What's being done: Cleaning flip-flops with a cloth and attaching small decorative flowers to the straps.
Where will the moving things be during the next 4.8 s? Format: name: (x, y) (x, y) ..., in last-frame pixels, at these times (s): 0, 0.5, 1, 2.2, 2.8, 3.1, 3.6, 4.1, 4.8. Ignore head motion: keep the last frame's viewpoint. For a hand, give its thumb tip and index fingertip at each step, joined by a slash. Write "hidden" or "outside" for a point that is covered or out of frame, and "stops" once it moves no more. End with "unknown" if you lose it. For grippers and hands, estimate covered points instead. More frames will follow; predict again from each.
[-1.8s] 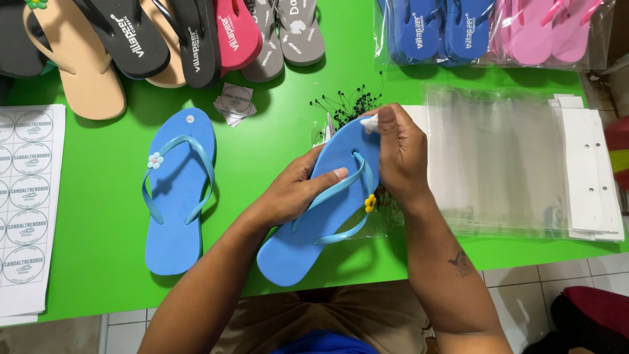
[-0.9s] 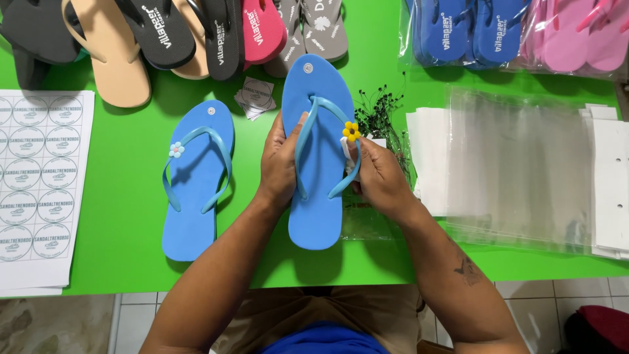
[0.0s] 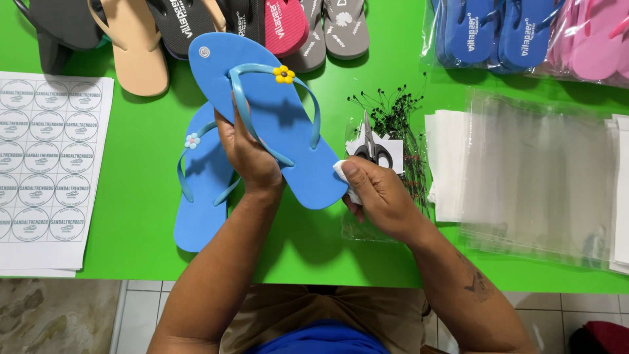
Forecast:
blue flip-flop with yellow flower: (275, 122) (275, 122) (269, 122) (265, 120) (322, 140) (316, 138) (332, 144) (332, 146) (335, 149)
small crumpled white cloth: (344, 174) (365, 144) (320, 168) (322, 166) (337, 154) (328, 162) (346, 143) (346, 141) (328, 160)
left hand: (238, 96)/(227, 78) (250, 88)/(239, 66) (242, 94)/(221, 80) (250, 98)/(224, 86) (296, 127)/(283, 107) (297, 109)/(284, 87) (319, 131)/(313, 94) (311, 131)/(305, 101) (322, 130)/(316, 99)
right hand: (350, 162)/(338, 192) (370, 147)/(351, 168) (330, 175)/(320, 146) (333, 173)/(328, 158) (338, 163)/(339, 144) (342, 168)/(336, 158) (353, 152)/(358, 138) (353, 151)/(357, 138) (336, 171)/(338, 160)

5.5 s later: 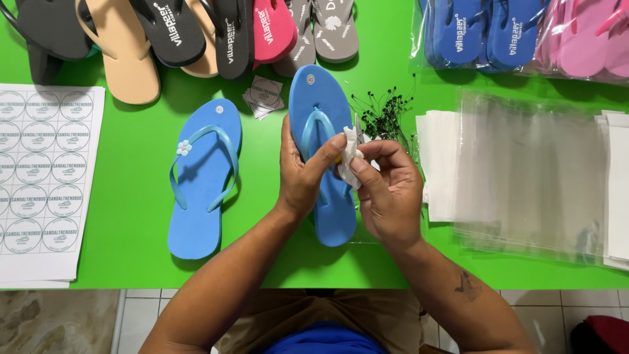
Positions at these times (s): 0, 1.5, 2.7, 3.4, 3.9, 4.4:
blue flip-flop with yellow flower: (325, 155) (354, 182) (355, 184) (315, 151) (315, 149) (326, 162)
small crumpled white cloth: (350, 157) (388, 109) (416, 102) (324, 175) (424, 115) (444, 133)
left hand: (350, 144)/(318, 103) (360, 176)/(361, 133) (371, 160)/(368, 129) (270, 110)/(297, 97) (285, 107)/(294, 95) (292, 116)/(305, 109)
right hand: (358, 158)/(365, 149) (393, 118)/(403, 109) (420, 113)/(435, 104) (335, 184)/(331, 173) (431, 125)/(436, 114) (384, 183)/(412, 138)

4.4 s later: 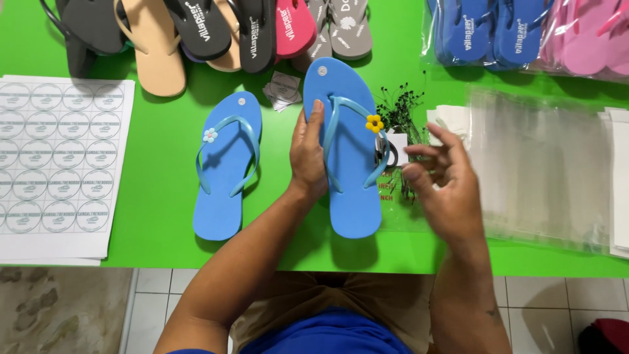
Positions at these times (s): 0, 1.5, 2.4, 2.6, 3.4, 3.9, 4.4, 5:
blue flip-flop with yellow flower: (347, 148) (338, 181) (342, 169) (348, 168) (344, 175) stops
blue flip-flop with white flower: (227, 165) (286, 185) (295, 168) (299, 166) (291, 172) stops
left hand: (317, 103)/(329, 98) (265, 175)/(262, 157) (293, 185)/(268, 149) (291, 181)/(267, 148) (369, 189)/(375, 164) (421, 233)/(418, 183) (429, 190)/(430, 145) (423, 198)/(422, 153)
right hand: (404, 164)/(428, 126) (361, 184)/(370, 167) (357, 169)/(374, 147) (366, 171)/(390, 147) (428, 176)/(429, 158) (510, 29)/(504, 26) (397, 80)/(397, 82) (397, 87)/(397, 86)

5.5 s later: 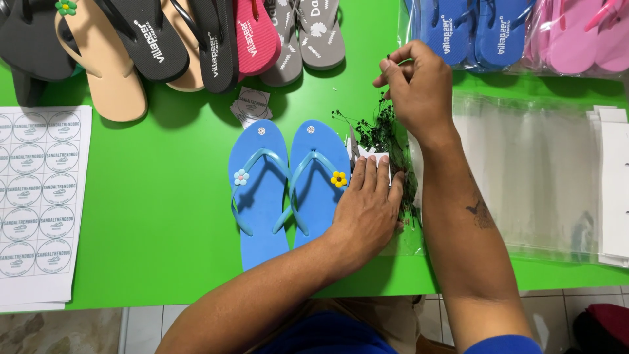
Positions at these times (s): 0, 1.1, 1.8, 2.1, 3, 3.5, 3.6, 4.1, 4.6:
thin black loop tag fastener: (384, 79) (335, 165) (313, 176) (302, 180) (300, 178) (295, 177) (302, 175) (301, 165) (302, 164)
left hand: (405, 218)/(401, 172) (334, 165)/(329, 132) (302, 173)/(287, 175) (281, 187)/(280, 178) (273, 182)/(264, 182) (283, 173)/(274, 171) (291, 172)/(289, 166) (295, 173)/(290, 153) (298, 169)/(297, 159)
right hand: (385, 61)/(389, 66) (338, 175)/(344, 133) (324, 172)/(320, 170) (322, 176)/(325, 181) (322, 175)/(333, 176) (313, 178)/(322, 177) (307, 178)/(318, 176) (308, 168)/(327, 150) (307, 169)/(308, 162)

